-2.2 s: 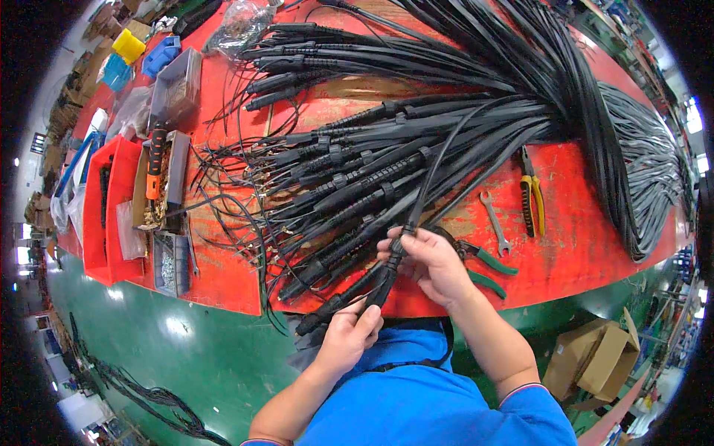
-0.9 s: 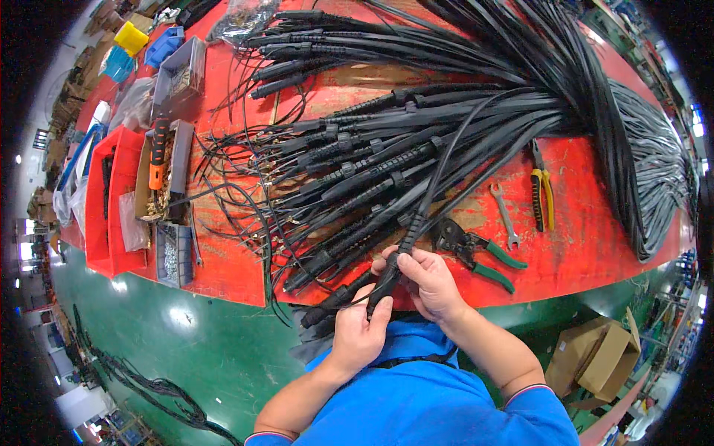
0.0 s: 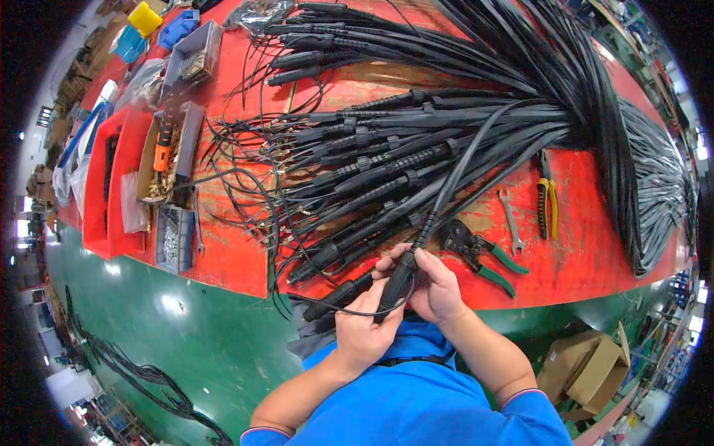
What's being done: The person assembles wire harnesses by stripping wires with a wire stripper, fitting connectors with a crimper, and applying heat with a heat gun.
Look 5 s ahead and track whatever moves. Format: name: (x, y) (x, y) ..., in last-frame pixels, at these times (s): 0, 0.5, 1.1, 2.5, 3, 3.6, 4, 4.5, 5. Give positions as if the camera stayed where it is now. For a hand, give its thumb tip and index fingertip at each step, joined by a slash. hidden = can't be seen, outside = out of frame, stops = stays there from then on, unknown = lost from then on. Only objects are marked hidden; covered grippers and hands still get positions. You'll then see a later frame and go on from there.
black cable with ribbed connector: (425, 231) (421, 231) (339, 55) (329, 55) stops
black cable with ribbed connector: (359, 123) (359, 123) (359, 123) (362, 120) (346, 111) (355, 121) (355, 110) (398, 240) (408, 235)
left hand: (401, 301)/(397, 285) (398, 295)/(395, 278) (256, 41)/(261, 57) (320, 136)/(319, 118) (308, 114)/(305, 104) (305, 144)/(305, 134) (296, 124)/(298, 108) (360, 286)/(360, 264) (289, 295)/(296, 286)
right hand: (421, 250)/(396, 252) (406, 251)/(390, 257) (386, 267)/(386, 261) (387, 263)/(388, 259) (386, 264)/(387, 262) (386, 264)/(387, 261) (380, 266)/(381, 261) (398, 265)/(386, 235) (392, 250)/(391, 238)

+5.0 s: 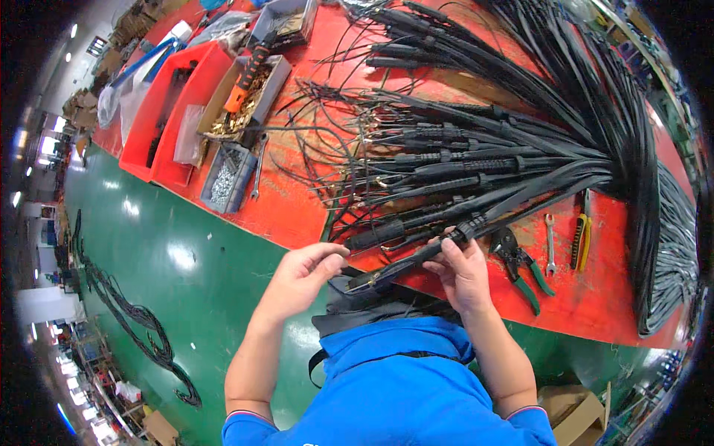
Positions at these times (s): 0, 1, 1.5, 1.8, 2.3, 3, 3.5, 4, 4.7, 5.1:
black cable with ribbed connector: (469, 230) (461, 228) (459, 214) (460, 212) (470, 212) (457, 216) (459, 221) stops
left hand: (343, 258)/(349, 253) (373, 292)/(381, 306) (352, 255)/(369, 275) (335, 242)/(361, 263) (363, 269)/(366, 260) (353, 262)/(360, 259) (365, 267)/(366, 261) (370, 262)/(370, 254) (355, 269)/(359, 268) (361, 272)/(364, 281)
right hand: (449, 241)/(449, 230) (458, 263)/(464, 258) (405, 236)/(396, 219) (389, 248)/(384, 236) (389, 241)/(384, 242) (390, 260)/(393, 249) (384, 263)/(393, 256) (385, 262)/(396, 258) (381, 271)/(384, 262) (387, 281)/(386, 272)

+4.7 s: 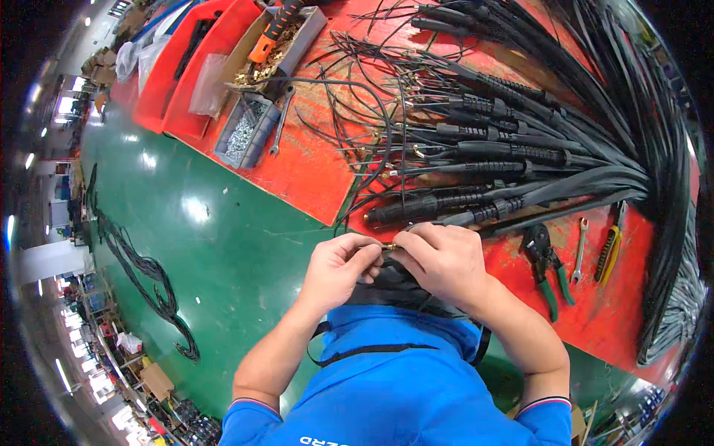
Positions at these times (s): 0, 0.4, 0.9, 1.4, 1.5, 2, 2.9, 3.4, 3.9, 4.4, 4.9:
black cable with ribbed connector: (498, 209) (498, 212) (497, 212) (496, 213) (496, 213) (496, 214) (499, 214) (503, 219) (505, 221) (498, 221) (506, 232)
left hand: (377, 244)/(381, 243) (383, 248)/(384, 258) (390, 252)/(393, 262) (392, 254)/(396, 264) (393, 256)/(397, 265) (393, 255)/(396, 265) (390, 255)/(395, 266) (400, 279)/(400, 275) (399, 278)/(403, 270) (388, 271)/(390, 275) (401, 291)/(402, 301)
right hand: (406, 251)/(411, 240) (410, 262)/(412, 252) (415, 265)/(421, 258) (417, 267)/(423, 260) (417, 267)/(423, 260) (414, 270)/(424, 264) (426, 266)/(430, 257) (427, 272)/(427, 264) (424, 276)/(424, 267) (536, 267)/(545, 255) (547, 291)/(567, 256)

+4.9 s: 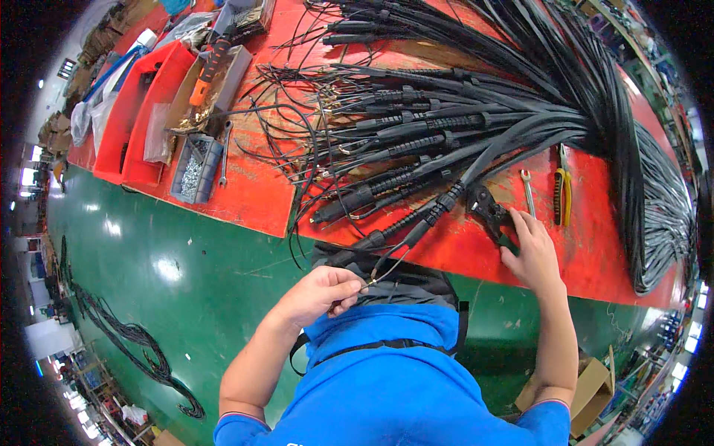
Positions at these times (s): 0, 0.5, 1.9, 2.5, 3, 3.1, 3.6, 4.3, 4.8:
black cable with ribbed connector: (446, 202) (453, 201) (437, 182) (457, 201) (456, 194) (453, 188) (450, 184) (451, 189) (455, 193)
green-handled cutting pliers: (494, 222) (502, 270) (411, 290) (412, 322) (416, 317) (418, 314) (412, 313) (408, 316) (414, 317)
left hand: (362, 282)/(366, 293) (374, 293)/(377, 304) (347, 261)/(349, 274) (378, 313)/(384, 316) (382, 311)/(385, 310) (384, 308)/(386, 307) (383, 304)/(382, 307) (379, 307)/(383, 305) (385, 309)/(385, 317)
right hand: (510, 249)/(518, 209) (489, 296)/(492, 273) (420, 318)/(415, 280) (420, 347)/(413, 308) (428, 342)/(417, 300) (431, 339)/(420, 297) (427, 341)/(418, 296) (427, 345)/(418, 298) (431, 343)/(419, 307)

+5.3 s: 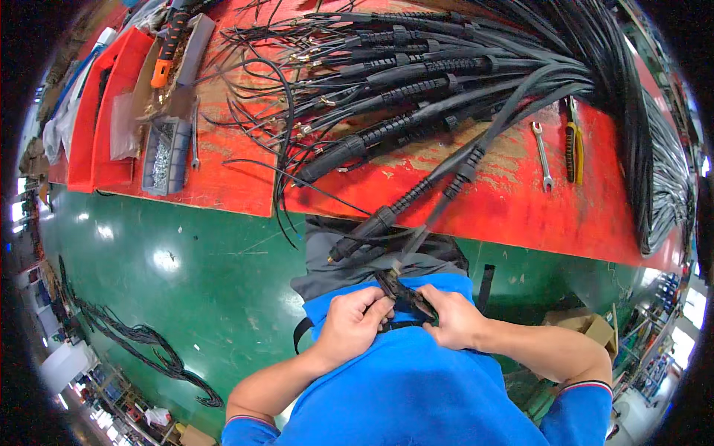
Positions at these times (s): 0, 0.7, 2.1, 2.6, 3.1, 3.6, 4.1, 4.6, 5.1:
black cable with ribbed connector: (470, 164) (456, 159) (456, 159) (456, 159) (450, 156) (445, 135) (446, 125) (450, 130) (441, 117)
green-handled cutting pliers: (417, 302) (516, 219) (513, 204) (516, 197) stops
small brass fitting: hidden hidden hidden hidden (144, 80) (214, 182) (314, 229) (330, 230) (332, 224)
left hand: (391, 301)/(394, 309) (292, 221)/(296, 221) (169, 84)/(171, 81) (176, 82)/(179, 74) (154, 79)/(141, 85) (221, 188)/(215, 167) (310, 238)/(309, 219) (327, 236)/(329, 222) (326, 229)/(329, 218)
right hand: (430, 327)/(419, 296) (522, 237)/(517, 196) (529, 238)/(521, 193) (423, 238)/(403, 216) (398, 241)/(378, 231) (381, 221)/(357, 211) (369, 206)/(365, 200) (376, 216)/(366, 209) (379, 213)/(363, 203)

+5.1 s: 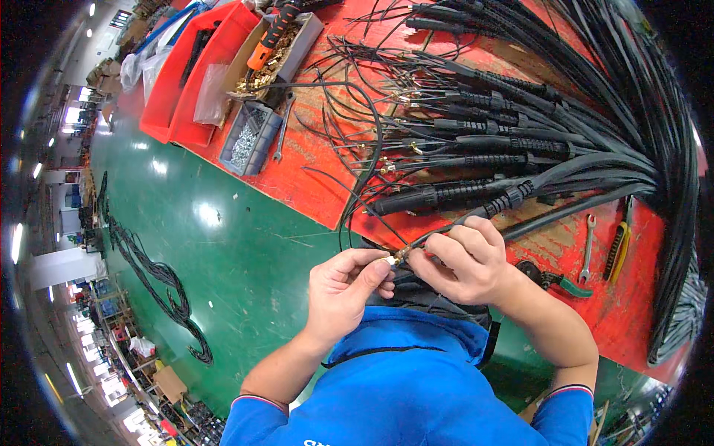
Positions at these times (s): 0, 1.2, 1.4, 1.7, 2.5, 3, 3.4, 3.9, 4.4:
black cable with ribbed connector: (510, 198) (506, 204) (505, 205) (506, 204) (509, 209) stops
small brass fitting: (389, 261) (392, 271) (400, 269) (393, 272) stops
left hand: (383, 264)/(389, 254) (391, 279)/(394, 261) (389, 277)/(398, 260) (392, 278)/(389, 251) (394, 286)/(397, 271) (398, 285)/(395, 272) (398, 280)/(397, 272) (399, 287)/(399, 275) (399, 287)/(400, 275)
right hand: (431, 265)/(421, 254) (429, 275)/(420, 262) (428, 277)/(418, 263) (424, 275)/(418, 264) (424, 279)/(420, 271) (423, 279)/(420, 272) (425, 280)/(419, 272) (429, 284)/(420, 274) (426, 286)/(418, 276)

